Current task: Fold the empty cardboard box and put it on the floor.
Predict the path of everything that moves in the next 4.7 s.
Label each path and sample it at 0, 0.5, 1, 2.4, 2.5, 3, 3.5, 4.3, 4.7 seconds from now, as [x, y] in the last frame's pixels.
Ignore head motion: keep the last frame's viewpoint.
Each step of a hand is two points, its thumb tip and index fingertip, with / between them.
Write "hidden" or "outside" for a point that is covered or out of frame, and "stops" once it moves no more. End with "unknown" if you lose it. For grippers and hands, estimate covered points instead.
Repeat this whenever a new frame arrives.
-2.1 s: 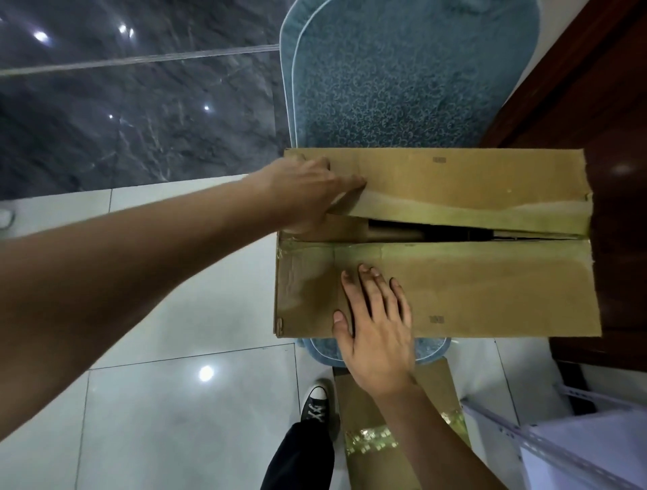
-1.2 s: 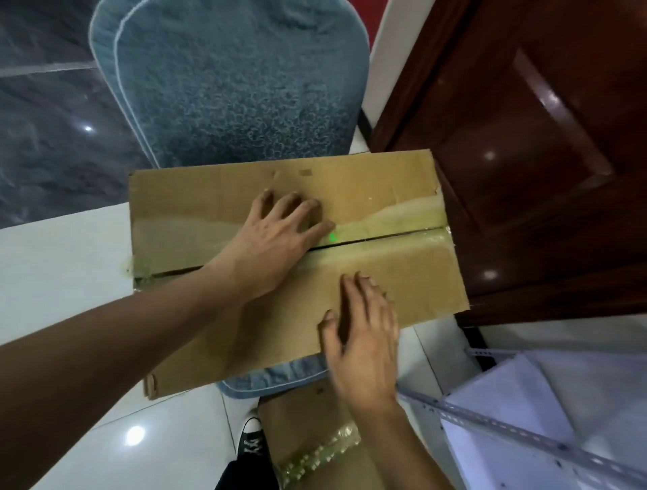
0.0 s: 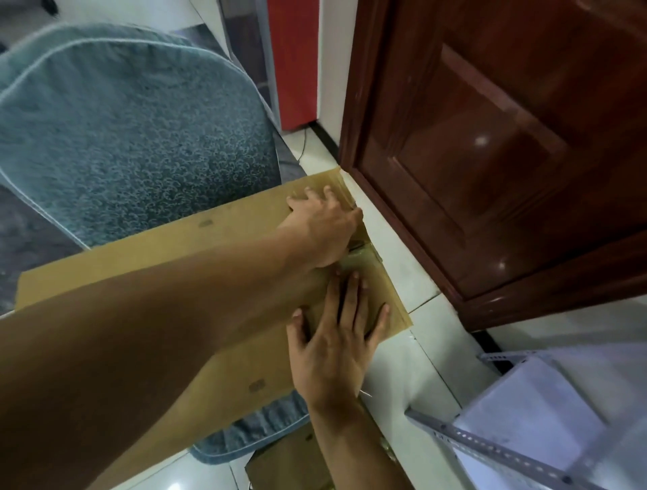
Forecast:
large empty cardboard box: [207, 308] [214, 307] [219, 292] [211, 290] [207, 291] [189, 292] [189, 299] [174, 320] [186, 327]
left hand: [344, 231]/[361, 197] [343, 224]/[355, 204] [324, 176]/[365, 144] [72, 305]/[72, 259] [73, 304]/[74, 257] [69, 303]/[74, 255] [73, 301]/[84, 253] [78, 291]/[75, 256] [173, 354]/[179, 319]
right hand: [303, 310]/[342, 279] [301, 308]/[342, 278] [301, 306]/[343, 272] [269, 318]/[279, 276] [207, 332]/[208, 290] [31, 392]/[77, 369] [41, 375]/[63, 392] outside [153, 438]/[184, 434]

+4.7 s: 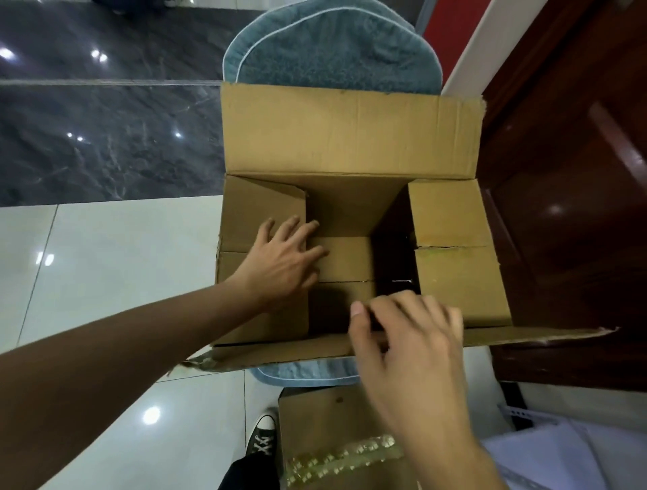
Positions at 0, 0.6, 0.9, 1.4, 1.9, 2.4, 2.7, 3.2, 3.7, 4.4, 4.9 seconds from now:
large empty cardboard box: [359, 248] [355, 247] [358, 243] [368, 241] [377, 249] [442, 235] [440, 251] [430, 308] [497, 486] hidden hidden
left hand: [317, 269]/[321, 246] [309, 277]/[313, 252] [314, 273]/[310, 249] [256, 227]/[263, 194] [182, 238]/[203, 195] [270, 324]/[260, 203] [209, 371]/[248, 282] [124, 283]/[154, 236] unknown
right hand: [367, 303]/[367, 315] [413, 271]/[402, 245] [415, 259]/[413, 239] [491, 233]/[496, 213] [568, 238]/[556, 211] outside outside outside outside unknown

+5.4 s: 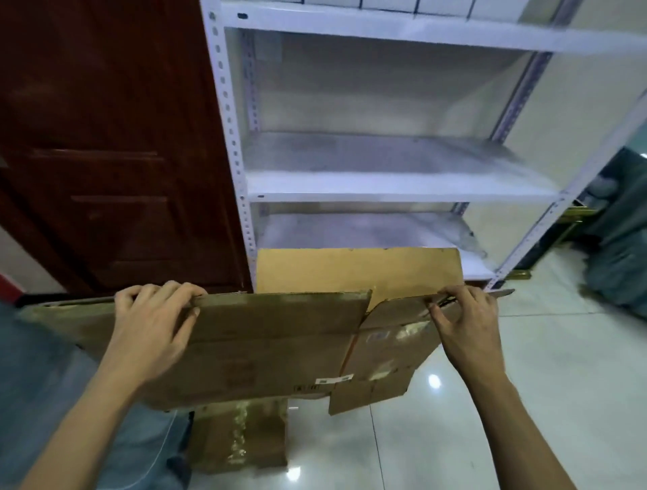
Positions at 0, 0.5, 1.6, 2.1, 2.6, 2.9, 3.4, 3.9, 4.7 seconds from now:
large empty cardboard box: [298, 333] [397, 349] [542, 349] [587, 351] [596, 347] [584, 343] [572, 345] [546, 342] [516, 334]
left hand: [198, 311]/[205, 301] [384, 311]/[379, 303] [567, 277]/[573, 274] [618, 278]/[619, 278] [643, 294]/[642, 292] [615, 291]/[618, 288] [583, 294]/[584, 296] [547, 294]/[550, 294] [514, 290]/[516, 289]
right hand: [434, 308]/[442, 301] [601, 351]/[610, 341] outside outside outside outside outside [630, 300]/[629, 298] [589, 294]/[586, 293]

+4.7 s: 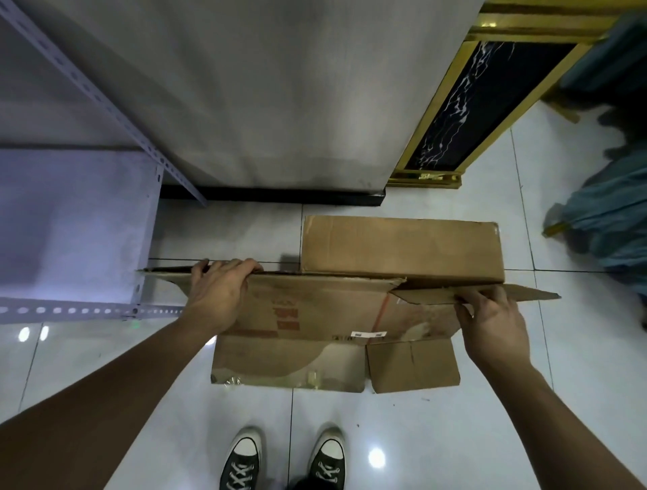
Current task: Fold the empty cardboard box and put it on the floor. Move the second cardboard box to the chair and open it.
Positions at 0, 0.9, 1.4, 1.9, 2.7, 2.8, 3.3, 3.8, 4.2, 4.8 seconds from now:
large empty cardboard box: [349, 308] [344, 306] [332, 295] [332, 295] [332, 295] [332, 295] [332, 295] [332, 295] [332, 295] hidden
left hand: [241, 276]/[260, 268] [251, 256]/[267, 226] [271, 285]/[277, 249] [171, 403]/[197, 329] unknown
right hand: [463, 308]/[462, 299] [461, 291]/[459, 275] [394, 278]/[396, 248] [320, 348]/[320, 289] unknown

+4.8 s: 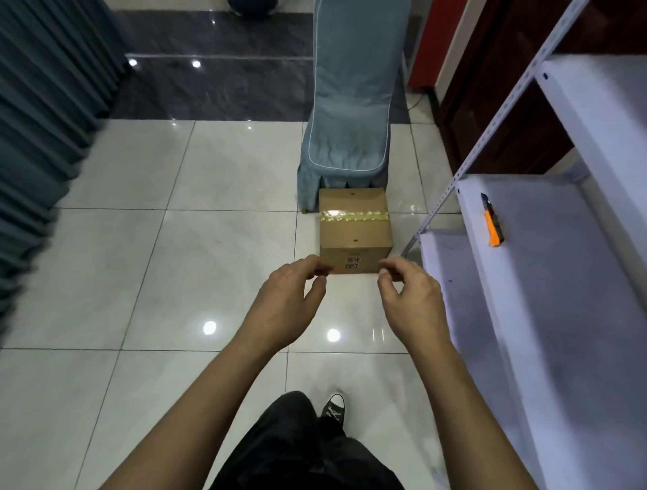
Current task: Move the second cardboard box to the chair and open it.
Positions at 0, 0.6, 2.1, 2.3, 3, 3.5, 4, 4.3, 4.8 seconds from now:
cardboard box with yellow-green tape: [355, 228] [355, 228] [355, 228] [355, 228] [354, 238] [354, 239] [355, 234] [355, 219] [360, 184]
left hand: [319, 277]/[332, 270] [334, 159]/[343, 157] [340, 182]/[341, 181] [338, 196]/[336, 191] [341, 225]/[330, 209] [343, 225]/[330, 205] [340, 216]/[330, 195] [342, 200]/[327, 180] [349, 156]/[330, 140]
right hand: [386, 272]/[379, 264] [387, 169]/[382, 166] [383, 187]/[380, 187] [380, 199]/[378, 196] [365, 223]/[378, 206] [363, 227]/[379, 207] [366, 216]/[384, 199] [370, 195]/[388, 176] [377, 160]/[400, 143]

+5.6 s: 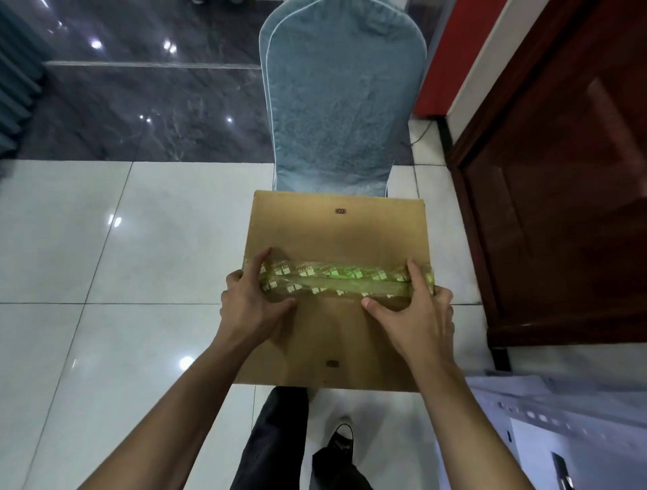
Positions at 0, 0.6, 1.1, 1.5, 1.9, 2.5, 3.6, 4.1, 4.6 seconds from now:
cardboard box with yellow-green tape: [338, 286] [326, 229] [329, 220] [328, 224] [326, 217] stops
orange and black utility knife: [563, 473] [563, 473] [563, 473] [563, 473] [563, 473] [563, 473] [563, 473] outside outside
left hand: [297, 302]/[271, 248] [285, 219]/[269, 183] [293, 203]/[280, 169] [295, 206]/[286, 176] [328, 206]/[331, 189] [389, 254]/[401, 248] [499, 489]/[516, 488] outside outside
right hand: [362, 299]/[415, 258] [341, 219]/[386, 187] [347, 201]/[385, 177] [350, 201]/[386, 179] [383, 206]/[395, 195] [431, 260]/[434, 254] outside outside outside

